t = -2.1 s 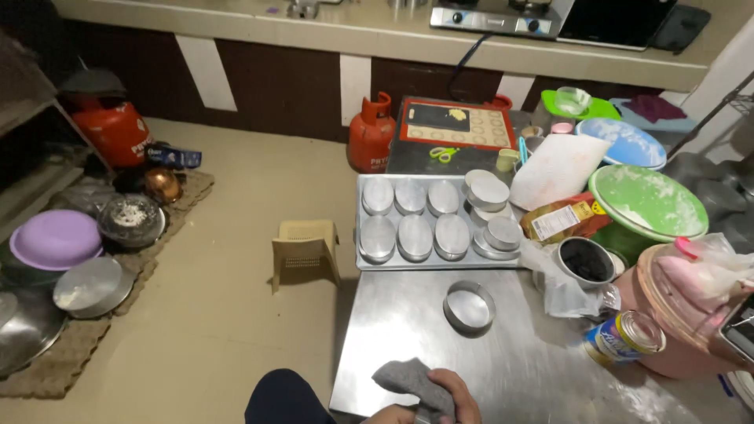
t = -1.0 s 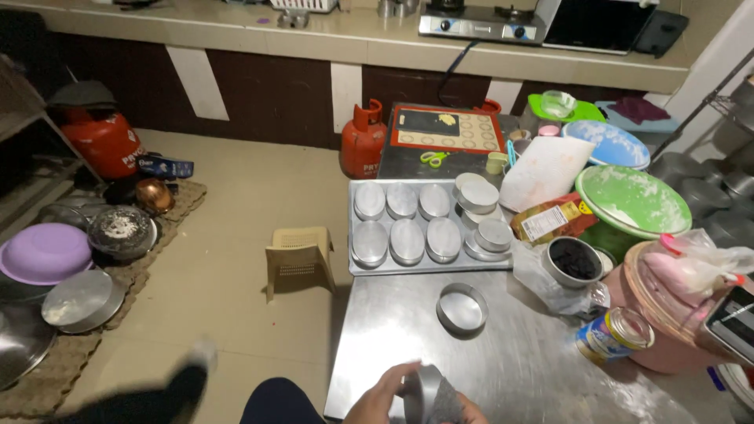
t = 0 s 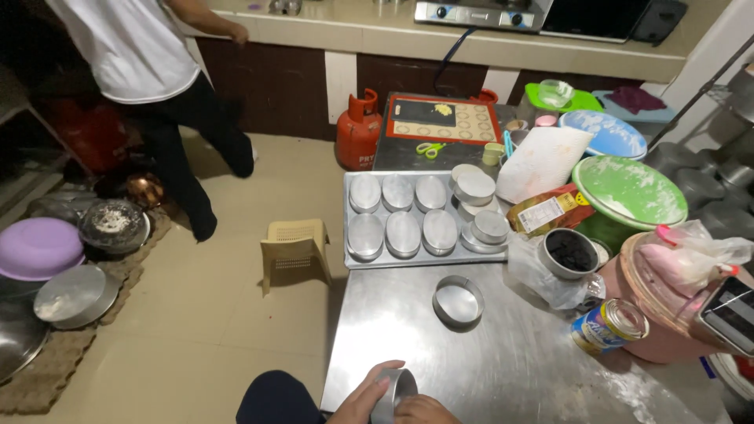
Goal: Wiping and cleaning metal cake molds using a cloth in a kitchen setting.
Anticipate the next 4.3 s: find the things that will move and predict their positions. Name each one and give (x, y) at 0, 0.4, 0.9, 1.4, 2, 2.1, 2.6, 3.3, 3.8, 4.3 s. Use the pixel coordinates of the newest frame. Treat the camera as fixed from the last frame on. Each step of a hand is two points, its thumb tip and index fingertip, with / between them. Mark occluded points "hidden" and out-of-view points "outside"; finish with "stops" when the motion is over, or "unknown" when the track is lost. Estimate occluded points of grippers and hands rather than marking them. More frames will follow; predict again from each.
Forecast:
gray cloth: (429, 414) (429, 417) (450, 408) (428, 387) (402, 401) (406, 397) (384, 397) (395, 393) (410, 362) (408, 391)
small round metal cake mold: (395, 396) (408, 396) (411, 411) (392, 392) (382, 399) (380, 400) (379, 351) (368, 343) (348, 333) (359, 338)
left hand: (384, 374)/(402, 363) (403, 401)/(409, 370) (410, 421)/(410, 394) (376, 365)/(393, 371) (382, 381)/(396, 382) (379, 376)/(394, 374) (368, 361)/(382, 361) (367, 356)/(377, 355) (343, 346)/(354, 343) (359, 351)/(365, 341)
right hand: outside/(399, 422) (424, 418)/(429, 417) (439, 416)/(438, 398) (458, 387)/(445, 367) (416, 415)/(404, 411) (432, 410)/(416, 393) (406, 415)/(398, 397) (429, 393)/(420, 389) (497, 363)/(488, 364) (465, 367)/(445, 379)

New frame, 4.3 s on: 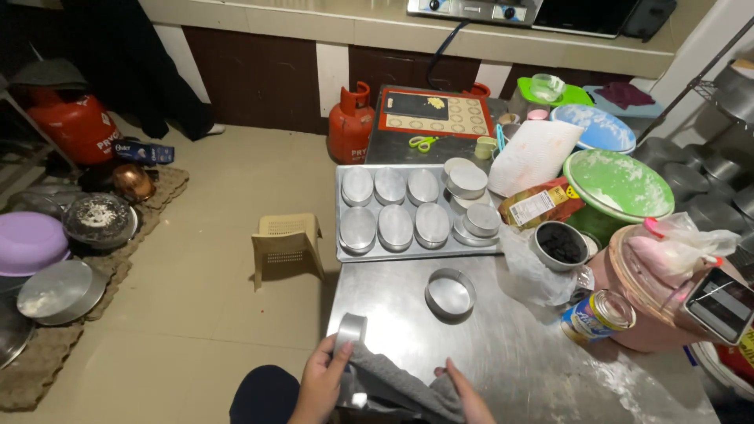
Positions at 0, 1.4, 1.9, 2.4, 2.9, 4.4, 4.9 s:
gray cloth: (398, 386) (393, 391) (412, 389) (449, 387) (417, 389) outside outside
small round metal cake mold: (350, 334) hidden hidden (426, 418) (399, 412) (406, 411) (432, 391)
left hand: (349, 347)/(356, 337) (382, 379)/(402, 370) (404, 398)/(418, 374) outside (399, 400)/(402, 383) (394, 422)/(403, 395) (429, 418)/(422, 354)
right hand: (455, 362)/(436, 374) outside/(404, 413) (417, 418)/(423, 390) (465, 377)/(449, 354) (429, 415)/(432, 375) (439, 392)/(420, 387) outside/(428, 393)

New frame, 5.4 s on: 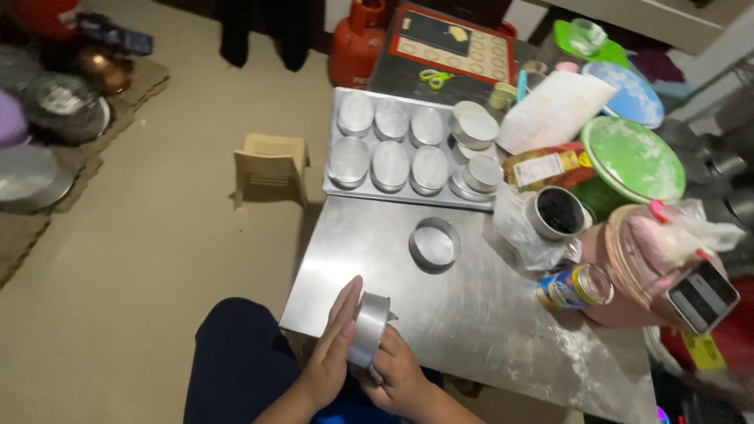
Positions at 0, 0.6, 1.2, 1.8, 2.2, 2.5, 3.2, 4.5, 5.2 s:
gray cloth: (377, 370) (402, 397) (352, 406) (448, 311) (374, 324) (395, 342) (404, 342) (404, 334) (424, 297)
small round metal cake mold: (369, 330) (391, 352) (358, 359) (366, 328) (372, 337) (377, 346) (346, 317) (367, 233) (369, 221)
left hand: (346, 324)/(356, 286) (393, 403)/(396, 336) (355, 349)/(360, 315) (358, 348)/(370, 345) (344, 321)/(380, 342) (381, 383)/(390, 364) (350, 343)/(367, 320) (357, 287)/(360, 280) (356, 287)/(355, 294)
right hand: (358, 370)/(353, 348) (411, 379)/(401, 346) (371, 393)/(370, 374) (506, 317)/(479, 295) (355, 376)/(346, 354) (404, 330)/(386, 319) (402, 334)/(401, 323) (389, 342)/(393, 332) (416, 296)/(430, 267)

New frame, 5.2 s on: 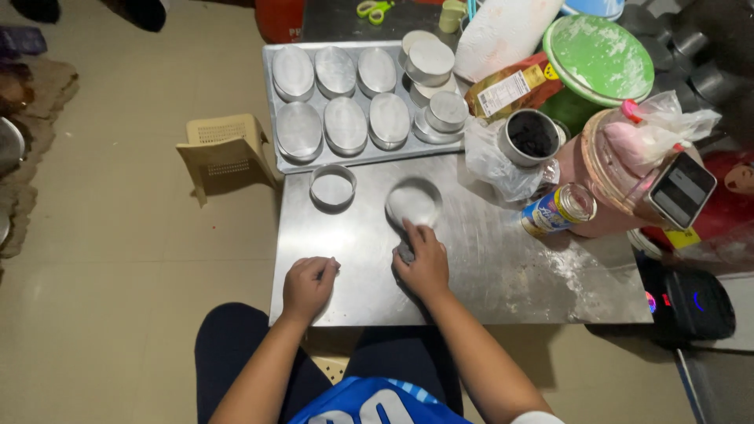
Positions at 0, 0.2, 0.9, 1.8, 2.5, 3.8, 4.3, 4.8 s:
gray cloth: (405, 252) (404, 268) (447, 269) (345, 289) (354, 277) (350, 278) (340, 289) (347, 277)
wider round metal cake mold: (413, 205) (393, 233) (356, 279) (351, 277) (368, 267) (361, 271) (357, 269) (353, 265)
left hand: (333, 261)/(335, 268) (336, 263)/(336, 258) (366, 314)/(350, 249) (355, 305)/(338, 246) (343, 286)/(346, 245) (350, 300)/(349, 245) (343, 278)/(349, 242) (357, 299)/(347, 243)
right hand: (397, 253)/(405, 221) (394, 270)/(396, 258) (473, 259)/(469, 239) (332, 328)/(343, 290) (339, 306)/(361, 285) (337, 308)/(365, 289) (323, 315)/(341, 278) (336, 314)/(345, 266)

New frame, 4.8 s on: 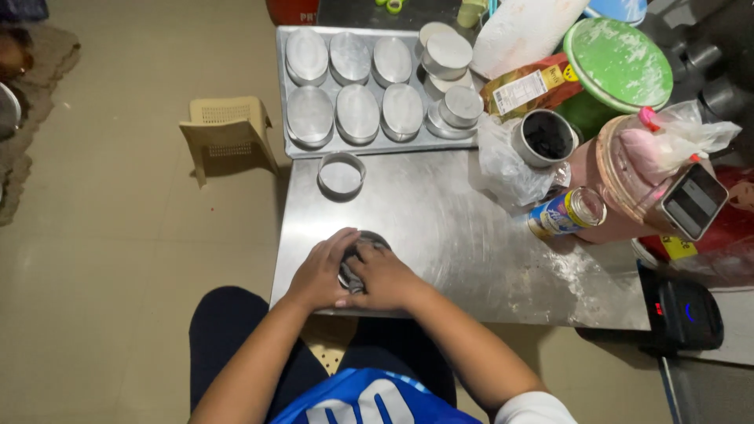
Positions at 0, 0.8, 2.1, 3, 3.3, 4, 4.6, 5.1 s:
gray cloth: (353, 271) (357, 262) (350, 271) (351, 267) (356, 261) (352, 276) (369, 251) (358, 274)
wider round metal cake mold: (364, 259) (371, 263) (367, 260) (367, 255) (372, 259) (368, 260) (383, 255) (371, 264)
right hand: (341, 307)/(352, 260) (332, 311)/(353, 275) (335, 316)/(349, 280) (338, 315)/(347, 272) (337, 312)/(349, 268) (333, 318)/(351, 280) (346, 274)/(366, 247) (348, 296)/(366, 285)

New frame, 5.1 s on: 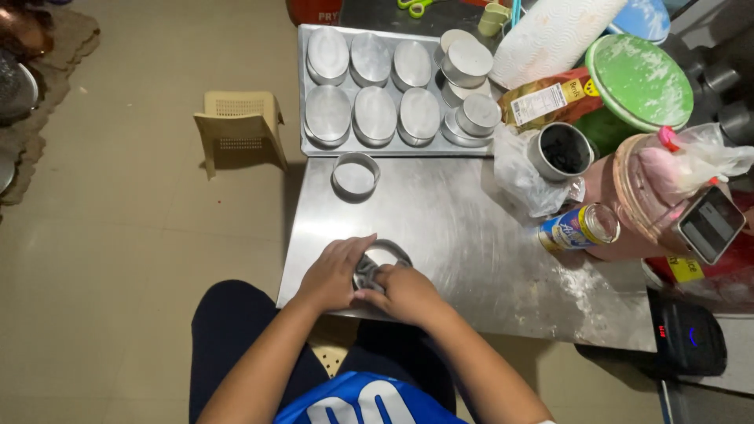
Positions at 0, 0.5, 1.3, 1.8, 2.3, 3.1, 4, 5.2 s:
gray cloth: (368, 274) (374, 256) (365, 276) (363, 264) (376, 254) (364, 262) (425, 242) hidden
wider round metal cake mold: (382, 266) (388, 257) (377, 271) (376, 258) (379, 260) (378, 260) (377, 291) (394, 360)
left hand: (372, 290)/(371, 233) (370, 290)/(369, 236) (367, 291)/(368, 239) (368, 297)/(366, 236) (372, 289)/(368, 232) (362, 294)/(364, 237) (368, 310)/(357, 312) (384, 355)/(392, 348)
right hand: (357, 297)/(375, 287) (356, 269)/(379, 273) (347, 300)/(379, 295) (336, 318)/(361, 295) (338, 299)/(366, 247) (351, 315)/(357, 263) (465, 233)/(426, 226) (396, 360)/(389, 327)

